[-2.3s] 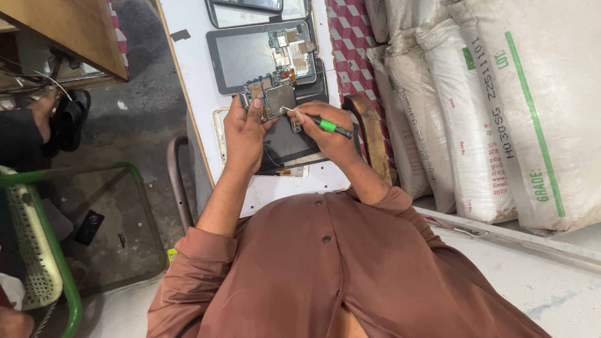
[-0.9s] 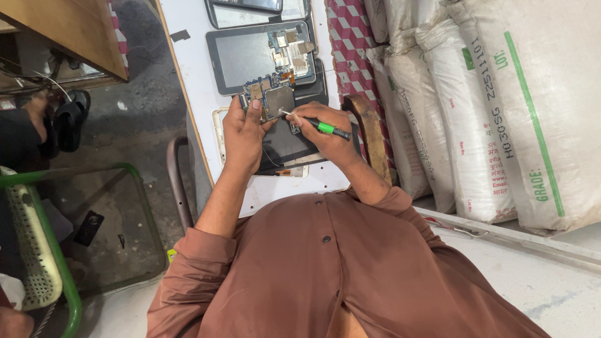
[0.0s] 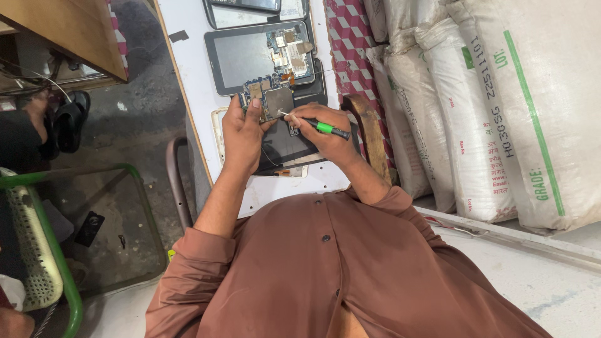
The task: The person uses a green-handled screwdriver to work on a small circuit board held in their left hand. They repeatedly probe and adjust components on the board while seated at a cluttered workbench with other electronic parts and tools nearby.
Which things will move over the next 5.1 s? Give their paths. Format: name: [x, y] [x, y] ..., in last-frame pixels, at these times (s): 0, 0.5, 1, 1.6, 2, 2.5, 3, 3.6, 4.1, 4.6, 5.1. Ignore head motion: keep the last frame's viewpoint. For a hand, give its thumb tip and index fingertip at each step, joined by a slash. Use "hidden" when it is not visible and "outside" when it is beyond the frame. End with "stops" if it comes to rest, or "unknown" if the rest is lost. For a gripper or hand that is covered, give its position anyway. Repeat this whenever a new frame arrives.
left hand: [256, 99]/[260, 90] [254, 98]/[260, 89] [257, 99]/[254, 92] [269, 107]/[263, 84] stops

